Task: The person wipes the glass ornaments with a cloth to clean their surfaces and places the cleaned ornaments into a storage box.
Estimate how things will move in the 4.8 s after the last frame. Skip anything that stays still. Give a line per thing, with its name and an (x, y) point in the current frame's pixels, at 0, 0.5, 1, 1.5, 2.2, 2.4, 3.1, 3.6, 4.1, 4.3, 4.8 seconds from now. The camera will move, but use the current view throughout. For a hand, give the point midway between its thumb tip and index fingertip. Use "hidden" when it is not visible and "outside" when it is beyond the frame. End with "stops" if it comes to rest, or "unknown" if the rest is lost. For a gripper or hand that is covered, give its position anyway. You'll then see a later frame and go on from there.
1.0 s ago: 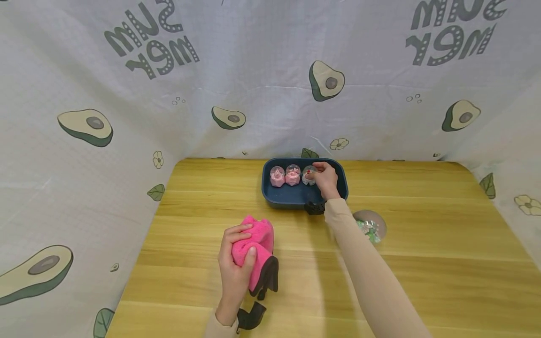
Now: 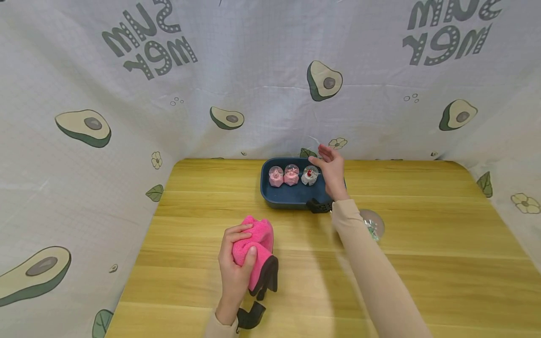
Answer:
right hand: (327, 151) (339, 149) (364, 171) (393, 195) (400, 225) (394, 230) (376, 234) stops

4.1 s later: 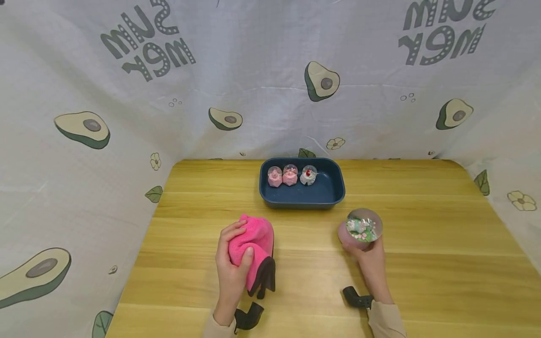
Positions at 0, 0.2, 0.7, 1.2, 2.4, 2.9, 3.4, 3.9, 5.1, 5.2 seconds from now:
pink cloth with dark edge: (255, 249) (255, 249) (254, 248) (255, 247) (259, 241) (264, 231) (284, 230) (294, 239) stops
large snow globe with pink base: (360, 230) (360, 230) (361, 226) (374, 221) (351, 231) (324, 241) (311, 243) (309, 243) (303, 240) (303, 240)
right hand: (370, 235) (371, 235) (372, 234) (380, 231) (373, 240) (350, 247) (334, 247) (334, 245) stops

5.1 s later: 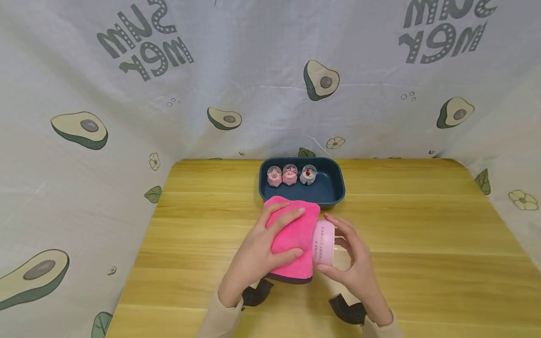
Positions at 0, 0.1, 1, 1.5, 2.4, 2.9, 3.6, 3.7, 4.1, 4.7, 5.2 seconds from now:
pink cloth with dark edge: (292, 239) (292, 239) (285, 239) (287, 235) (290, 240) (283, 241) (285, 243) (284, 244) (283, 246) (281, 241) (279, 244)
large snow globe with pink base: (303, 241) (303, 241) (297, 242) (301, 238) (303, 241) (298, 244) (298, 243) (298, 243) (301, 247) (293, 241) (293, 246)
left hand: (315, 233) (316, 238) (307, 240) (310, 244) (313, 248) (304, 242) (307, 246) (306, 245) (303, 239) (302, 242) (299, 241)
right hand: (332, 244) (332, 243) (328, 250) (329, 234) (331, 236) (330, 249) (327, 244) (327, 246) (324, 248) (322, 238) (320, 251)

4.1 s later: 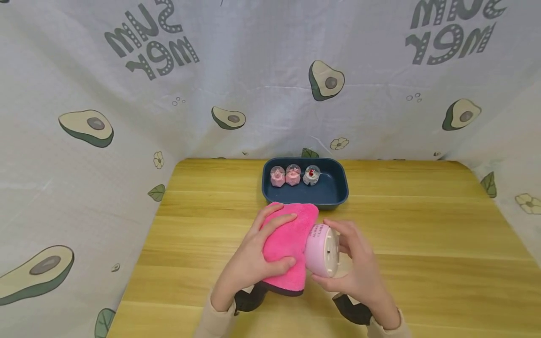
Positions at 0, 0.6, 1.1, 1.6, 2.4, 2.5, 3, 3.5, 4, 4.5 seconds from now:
pink cloth with dark edge: (287, 246) (285, 241) (283, 244) (282, 239) (284, 240) (283, 239) (282, 243) (277, 239) (281, 239) (273, 235)
large snow globe with pink base: (304, 248) (297, 241) (296, 247) (295, 242) (296, 242) (294, 242) (297, 245) (292, 240) (295, 241) (289, 238)
left hand: (307, 240) (305, 243) (302, 242) (304, 242) (306, 240) (303, 240) (302, 243) (297, 239) (302, 240) (295, 233)
right hand: (328, 249) (326, 239) (324, 252) (323, 240) (328, 238) (324, 243) (322, 248) (323, 248) (321, 243) (321, 243)

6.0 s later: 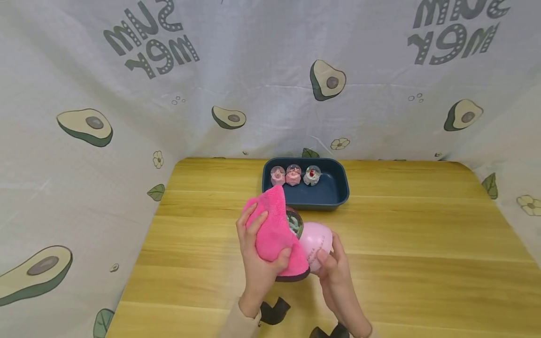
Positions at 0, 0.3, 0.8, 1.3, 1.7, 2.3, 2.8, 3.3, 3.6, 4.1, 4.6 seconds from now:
pink cloth with dark edge: (273, 233) (270, 235) (286, 244) (272, 238) (259, 236) (274, 241) (278, 241) (288, 244) (282, 243) (291, 243) (277, 241)
large snow globe with pink base: (298, 236) (295, 240) (310, 256) (317, 251) (320, 237) (316, 235) (311, 246) (317, 240) (311, 243) (319, 240) (306, 240)
left hand: (288, 230) (284, 231) (302, 239) (285, 231) (269, 228) (285, 228) (298, 233) (314, 246) (307, 239) (315, 247) (300, 238)
right hand: (327, 239) (321, 243) (315, 238) (331, 235) (347, 225) (343, 233) (334, 255) (341, 235) (334, 248) (339, 238) (329, 244)

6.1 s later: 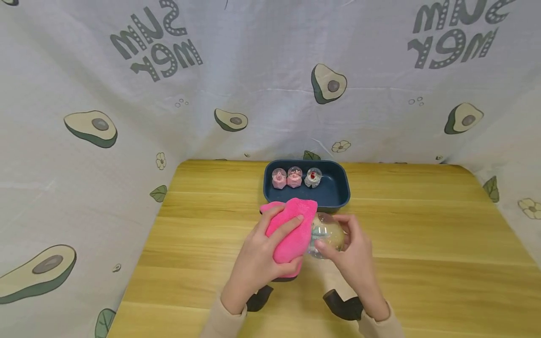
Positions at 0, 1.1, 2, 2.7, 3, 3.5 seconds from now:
pink cloth with dark edge: (289, 235) (289, 245) (289, 240) (280, 240) (286, 241) (275, 243)
large snow globe with pink base: (314, 236) (311, 243) (310, 240) (304, 241) (310, 237) (303, 246)
left hand: (311, 240) (312, 245) (312, 242) (302, 237) (311, 240) (299, 234)
right hand: (332, 230) (333, 233) (333, 234) (325, 247) (328, 230) (324, 251)

